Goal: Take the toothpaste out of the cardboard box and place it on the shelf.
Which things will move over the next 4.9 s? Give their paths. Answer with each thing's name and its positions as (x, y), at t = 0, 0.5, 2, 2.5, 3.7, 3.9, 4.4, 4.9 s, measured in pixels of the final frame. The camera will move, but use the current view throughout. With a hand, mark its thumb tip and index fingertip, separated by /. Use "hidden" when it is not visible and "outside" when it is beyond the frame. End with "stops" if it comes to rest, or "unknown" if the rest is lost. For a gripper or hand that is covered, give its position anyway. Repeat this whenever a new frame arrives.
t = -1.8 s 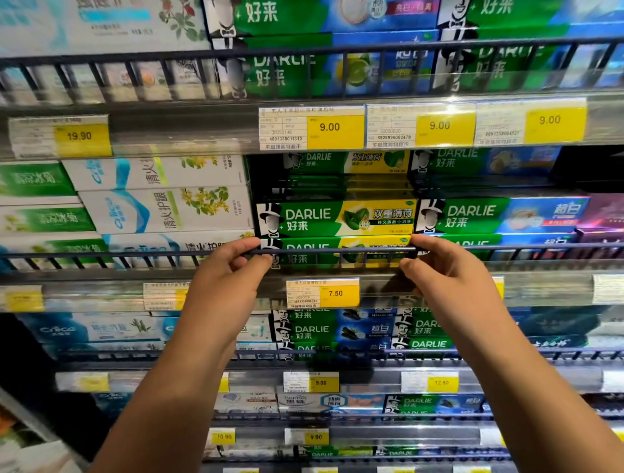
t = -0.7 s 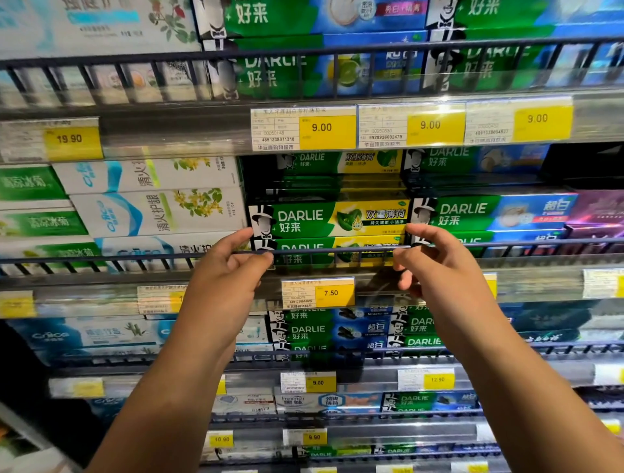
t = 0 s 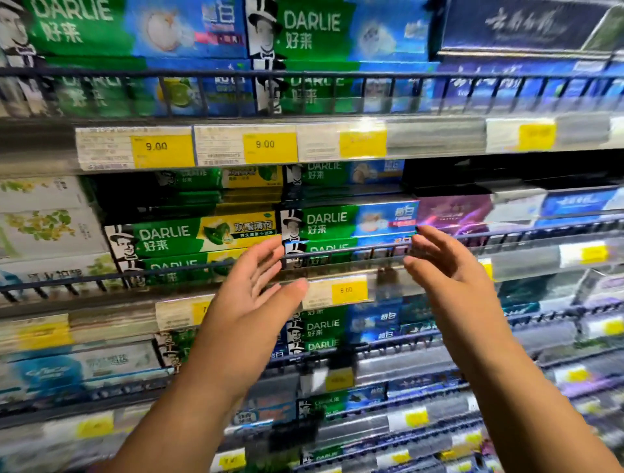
left hand: (300, 276)/(287, 231) (317, 242)/(289, 209) (325, 247)/(294, 206) (330, 251)/(297, 210) (316, 257)/(289, 213) (316, 258)/(292, 214) (312, 254)/(295, 213) (309, 254)/(293, 213)
right hand: (403, 257)/(415, 221) (417, 234)/(421, 190) (414, 244)/(418, 209) (415, 246)/(416, 214) (411, 246)/(414, 214) stops

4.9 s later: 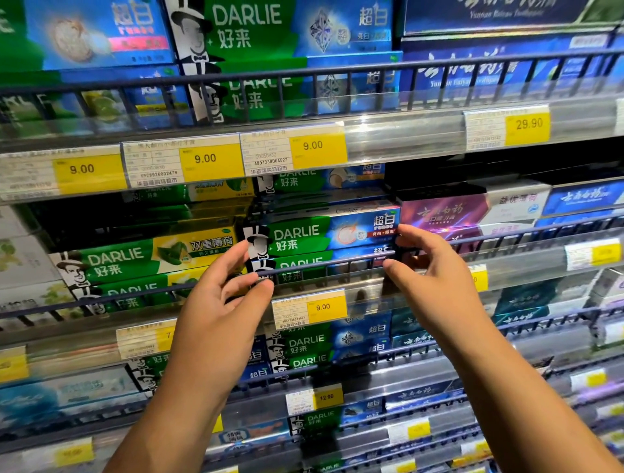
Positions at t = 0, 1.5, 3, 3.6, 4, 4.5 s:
left hand: (265, 276)/(247, 231) (441, 232)/(418, 190) (524, 238)/(499, 198) (587, 213)/(560, 179) (543, 221)/(546, 184) (542, 218)/(543, 184)
right hand: (384, 258)/(395, 221) (540, 229)/(543, 192) (576, 232)/(588, 194) outside outside outside

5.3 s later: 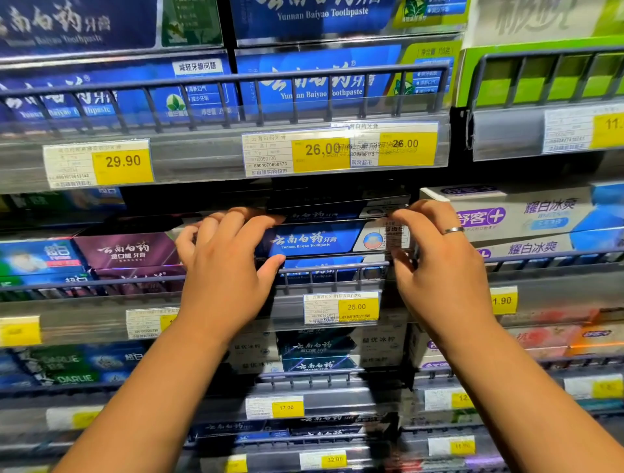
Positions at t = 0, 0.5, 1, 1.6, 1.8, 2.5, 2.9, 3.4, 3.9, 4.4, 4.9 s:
left hand: (276, 260)/(268, 222) (342, 269)/(333, 224) (488, 282)/(467, 232) (522, 277)/(493, 230) (519, 277)/(490, 232) (503, 273)/(488, 235) (500, 271)/(488, 234) (495, 272)/(486, 232) (499, 281)/(481, 235) (491, 281)/(466, 234) (492, 279)/(472, 233)
right hand: (396, 255)/(393, 216) (428, 270)/(441, 230) (608, 265)/outside outside outside (616, 250)/outside (612, 251)/outside (614, 254)/outside (619, 258)/outside (614, 262)/outside outside

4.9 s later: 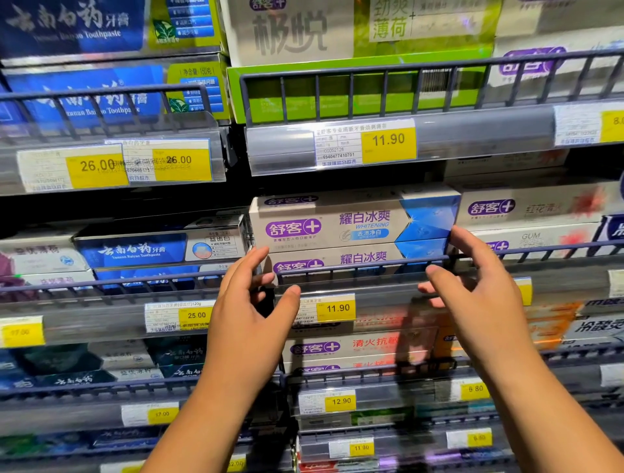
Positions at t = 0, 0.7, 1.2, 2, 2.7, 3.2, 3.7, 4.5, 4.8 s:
left hand: (295, 288)/(274, 244) (370, 328)/(371, 288) (529, 303)/(521, 247) (543, 263)/(530, 232) (524, 269)/(517, 234) (523, 274)/(527, 244) (519, 280)/(511, 247) outside outside
right hand: (425, 267)/(443, 222) (468, 286)/(479, 242) (586, 271)/(605, 229) (612, 249)/(618, 207) (609, 247)/(616, 205) (613, 248)/(622, 206) (615, 256)/(622, 215) outside outside

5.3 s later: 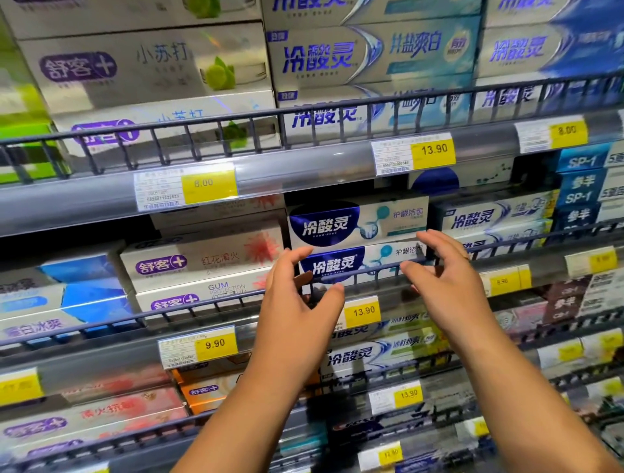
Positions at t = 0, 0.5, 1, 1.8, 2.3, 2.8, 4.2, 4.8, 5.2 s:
left hand: (344, 282)/(327, 246) (342, 282)/(326, 249) (342, 286)/(319, 247) (336, 295)/(317, 254) (329, 293)/(309, 254) (333, 287)/(307, 245) (521, 400)/(525, 296) outside outside
right hand: (407, 259)/(415, 230) (409, 254)/(422, 226) (410, 254)/(423, 222) (408, 259)/(420, 225) (412, 260)/(426, 229) (410, 264)/(425, 229) (623, 421)/outside outside outside

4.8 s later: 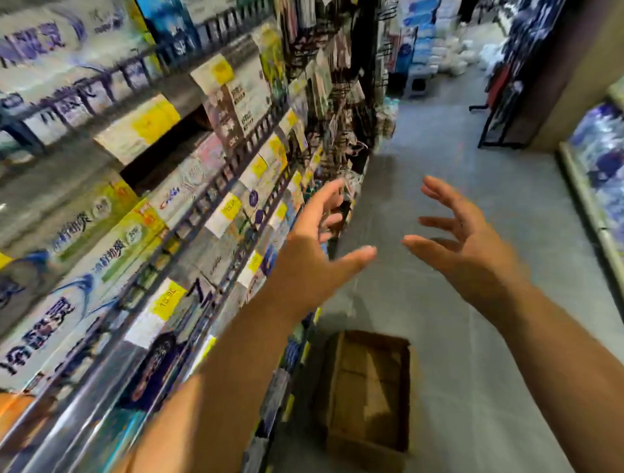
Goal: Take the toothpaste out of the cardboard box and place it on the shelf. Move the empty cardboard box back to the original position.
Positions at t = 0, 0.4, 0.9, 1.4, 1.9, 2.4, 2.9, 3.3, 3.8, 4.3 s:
open brown cardboard box: (369, 395) (369, 395) (369, 395) (369, 395) (365, 377) (371, 369) (444, 362) outside hidden hidden
left hand: (374, 250)/(345, 183) (375, 298)/(359, 246) (353, 349)/(346, 311) (348, 378)/(344, 347) (336, 394)/(342, 366) (338, 381)/(346, 349) (376, 358)/(391, 319) (449, 375)/(489, 333) outside unknown
right hand: (398, 236)/(425, 176) (407, 292)/(426, 254) (388, 348)/(402, 323) (388, 394)/(396, 369) (404, 412)/(404, 381) (415, 402)/(414, 368) (488, 414)/(503, 372) outside unknown

